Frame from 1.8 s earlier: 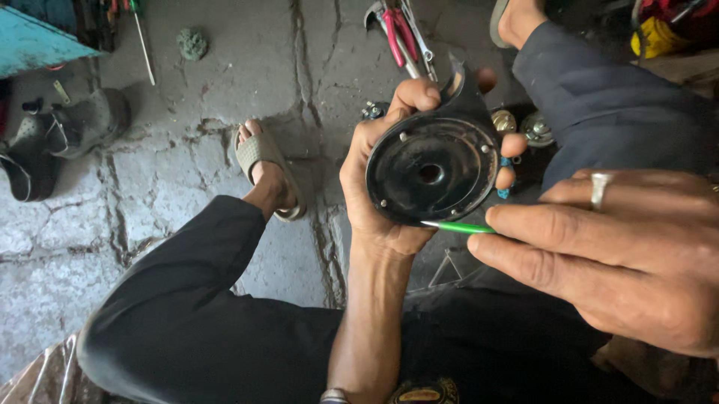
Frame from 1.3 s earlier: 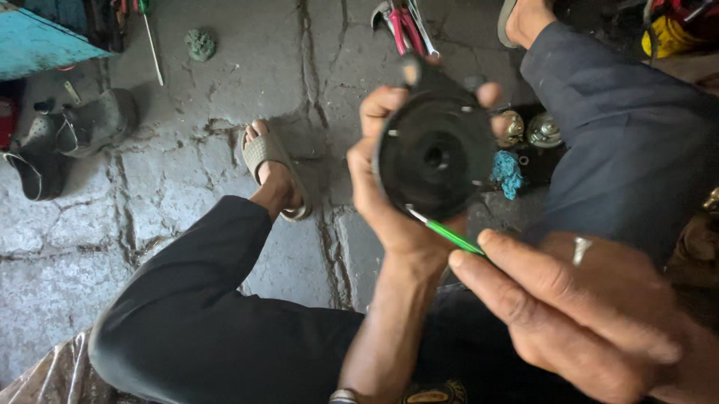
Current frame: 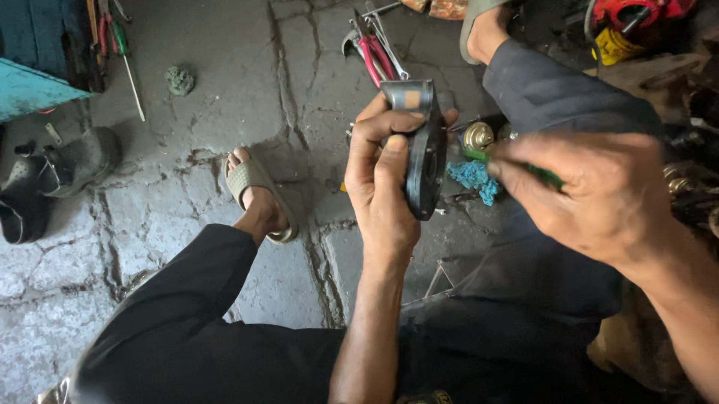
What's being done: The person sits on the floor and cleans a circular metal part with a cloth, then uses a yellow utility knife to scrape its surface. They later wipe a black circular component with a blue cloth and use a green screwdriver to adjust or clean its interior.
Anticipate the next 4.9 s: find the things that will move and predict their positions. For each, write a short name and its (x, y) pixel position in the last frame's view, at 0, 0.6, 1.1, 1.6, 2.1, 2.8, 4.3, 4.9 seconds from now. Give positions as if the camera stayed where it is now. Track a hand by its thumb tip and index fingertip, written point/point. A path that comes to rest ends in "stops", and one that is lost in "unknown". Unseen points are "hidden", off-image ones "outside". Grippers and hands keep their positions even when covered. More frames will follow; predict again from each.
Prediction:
black circular horn housing: (422, 157) (419, 159) (416, 158) (410, 156) (403, 165) (406, 165) (403, 162) (352, 208)
small green screwdriver: (506, 163) (470, 152) (462, 195) (469, 203) (469, 198) (457, 195) (483, 109) (399, 206)
left hand: (393, 136)/(414, 130) (391, 144)/(413, 132) (397, 146)/(418, 136) (394, 145)/(412, 139) (360, 140)/(388, 126) (357, 127)/(398, 113) (362, 129)/(391, 115) (310, 190)/(333, 175)
right hand: (492, 163)/(496, 151) (488, 169)/(501, 160) (464, 210)/(463, 198) (464, 210)/(462, 199) (476, 212)/(470, 185) (475, 216)/(473, 190) (499, 130)/(498, 128) (440, 167)/(450, 167)

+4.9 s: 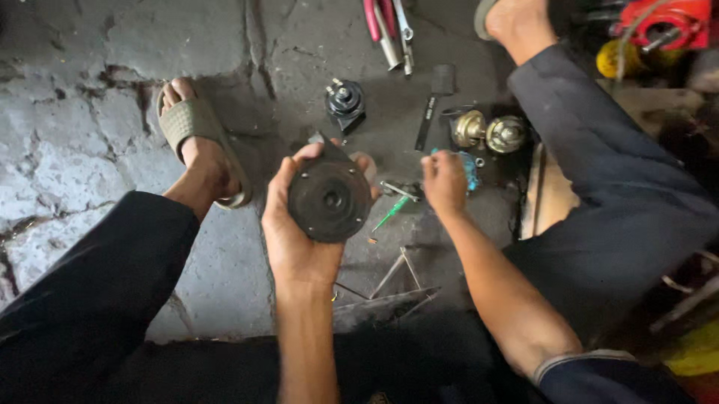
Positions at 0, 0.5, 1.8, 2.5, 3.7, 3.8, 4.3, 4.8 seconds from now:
black circular horn housing: (330, 196) (350, 195) (375, 201) (378, 203) (379, 209) (374, 206) (385, 203) (369, 215)
blue cloth: (466, 171) (410, 156) (404, 228) hidden hidden hidden (440, 337) (432, 347)
left hand: (280, 165)/(312, 152) (305, 158)/(340, 147) (342, 177)/(369, 167) (352, 176)/(376, 168) (341, 173)/(367, 164) (344, 175)/(373, 168) (346, 171)/(376, 160) (312, 191)/(346, 167)
right hand: (420, 147)/(430, 149) (446, 164)/(446, 161) (382, 234)/(347, 214) (389, 229)/(352, 222) (408, 210)/(368, 197) (398, 245)/(364, 236) (429, 252)/(384, 255) (427, 257)/(398, 252)

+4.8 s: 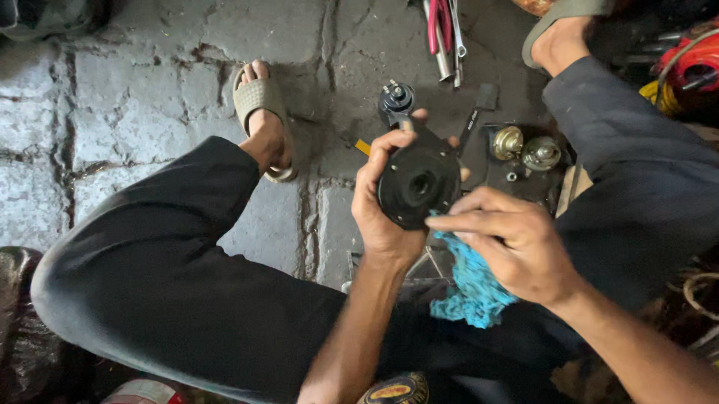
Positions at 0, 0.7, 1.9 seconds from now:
blue cloth: (473, 285) (444, 261) hidden
left hand: (373, 153)/(406, 137) (377, 160)/(409, 143) (388, 165)/(408, 152)
right hand: (463, 235)/(438, 224) (444, 231)/(434, 219) (444, 224)/(440, 230)

